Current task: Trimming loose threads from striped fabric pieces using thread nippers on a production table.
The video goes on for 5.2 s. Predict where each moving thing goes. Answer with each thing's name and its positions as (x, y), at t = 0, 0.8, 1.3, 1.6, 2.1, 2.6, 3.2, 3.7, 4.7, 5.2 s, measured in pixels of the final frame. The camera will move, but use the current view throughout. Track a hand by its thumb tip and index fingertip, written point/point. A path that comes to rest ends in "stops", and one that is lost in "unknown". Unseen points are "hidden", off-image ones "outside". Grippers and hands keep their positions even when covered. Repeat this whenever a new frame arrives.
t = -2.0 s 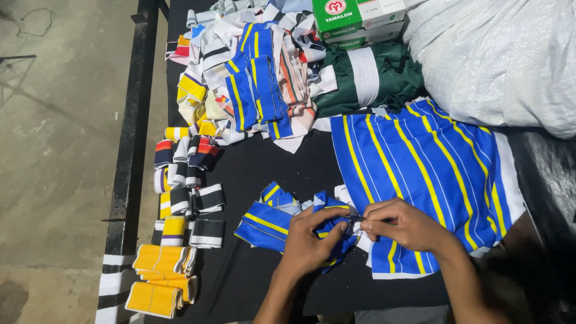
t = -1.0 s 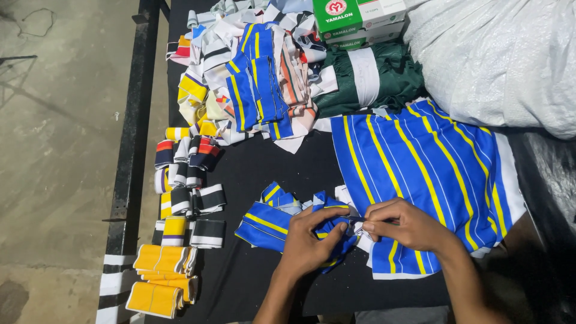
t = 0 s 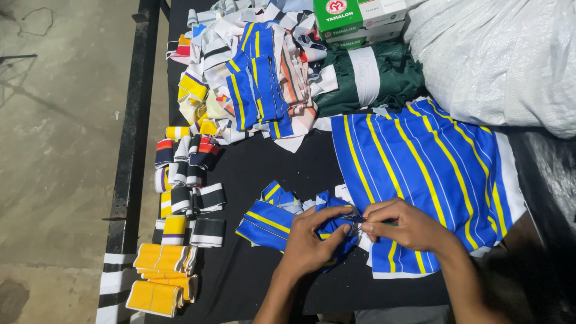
red and green thread nippers: (362, 219) (362, 219) (375, 221) (373, 221) (378, 222) (376, 223) (367, 216) (372, 212) (370, 208) (372, 217)
left hand: (349, 225)/(352, 210) (349, 225)/(352, 209) (350, 226)/(353, 212) (350, 225)/(353, 211) (351, 226)/(354, 210) (351, 228)/(353, 210) (345, 221)/(348, 203) (341, 219)/(347, 204) (334, 214)/(341, 200) (340, 218)/(345, 200)
right hand: (362, 227)/(374, 244) (362, 228)/(372, 245) (359, 227)/(371, 244) (360, 228)/(372, 244) (357, 230)/(368, 244) (356, 227)/(368, 243) (381, 224)/(361, 194) (361, 216)/(352, 202) (359, 212)/(353, 200) (361, 222)/(352, 208)

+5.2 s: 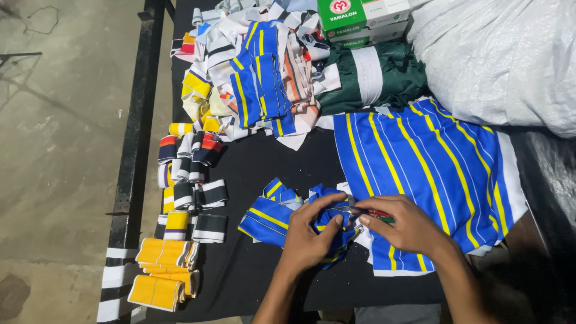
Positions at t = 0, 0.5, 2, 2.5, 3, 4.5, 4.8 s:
small blue and yellow striped fabric piece: (329, 218) (333, 222) (335, 224) (336, 224) (337, 225) (341, 218) (345, 221)
red and green thread nippers: (373, 214) (371, 216) (370, 218) (370, 217) (371, 219) (381, 204) (403, 202)
left hand: (341, 215)/(346, 197) (349, 220)/(355, 201) (350, 224)/(358, 202) (350, 224)/(357, 201) (350, 226)/(358, 202) (352, 226)/(333, 177) (335, 216)/(329, 183)
right hand: (361, 219)/(353, 205) (357, 222)/(355, 219) (354, 221)/(367, 229) (352, 219)/(369, 228) (353, 220)/(372, 229) (361, 210)/(357, 206) (381, 203)/(387, 210)

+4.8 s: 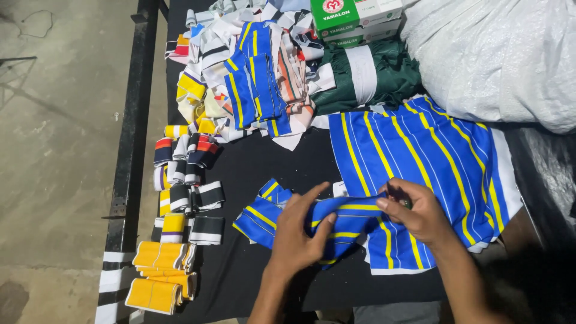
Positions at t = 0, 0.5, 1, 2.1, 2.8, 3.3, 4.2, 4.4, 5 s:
small blue and yellow striped fabric piece: (342, 221) (326, 220) (333, 221) (331, 224) (332, 224) (338, 223) (332, 222) stops
red and green thread nippers: (400, 201) (382, 203) (380, 204) (375, 211) (373, 213) stops
left hand: (331, 216)/(325, 183) (302, 207)/(294, 200) (323, 210)/(318, 207) (325, 212)/(328, 200) (329, 215)/(334, 200) (335, 213)/(338, 191) (341, 219)/(346, 199) stops
right hand: (378, 202)/(384, 209) (366, 206)/(367, 209) (361, 206)/(364, 211) (358, 220)/(355, 205) (359, 225)/(352, 210) (360, 225)/(356, 217) (358, 221)/(354, 214) stops

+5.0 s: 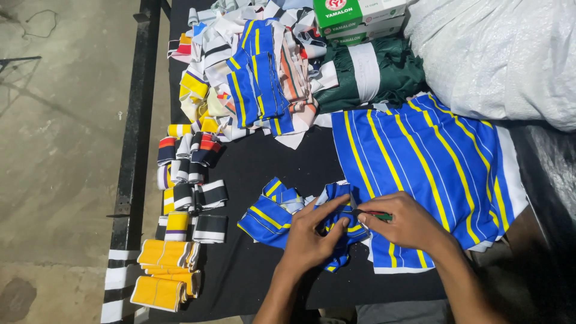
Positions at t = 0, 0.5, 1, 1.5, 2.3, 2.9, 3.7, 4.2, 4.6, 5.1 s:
left hand: (348, 219)/(348, 196) (348, 220)/(349, 196) (348, 219)/(349, 196) (349, 220)/(351, 198) (350, 221)/(352, 199) (346, 219)/(351, 204) (350, 221)/(352, 211) stops

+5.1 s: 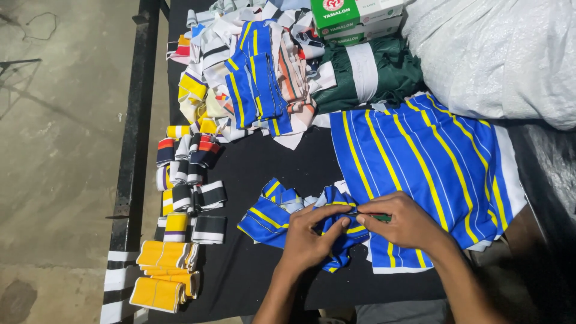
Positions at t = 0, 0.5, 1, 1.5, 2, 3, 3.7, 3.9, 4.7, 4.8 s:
small blue and yellow striped fabric piece: (333, 221) (333, 221) (333, 222) (333, 222) (333, 221) (339, 230) (337, 230) (339, 231) (334, 223) (334, 223)
left hand: (348, 219)/(350, 208) (349, 219)/(351, 208) (350, 221)/(352, 209) (350, 221)/(352, 208) (350, 220)/(351, 207) (335, 215)/(339, 207) (335, 211)/(338, 204) (341, 215)/(339, 201) (350, 223)/(351, 207) (351, 223)/(351, 207)
right hand: (357, 221)/(352, 213) (355, 220)/(352, 216) (354, 220)/(355, 221) (354, 221)/(357, 224) (355, 219)/(359, 223) (363, 221)/(359, 217) stops

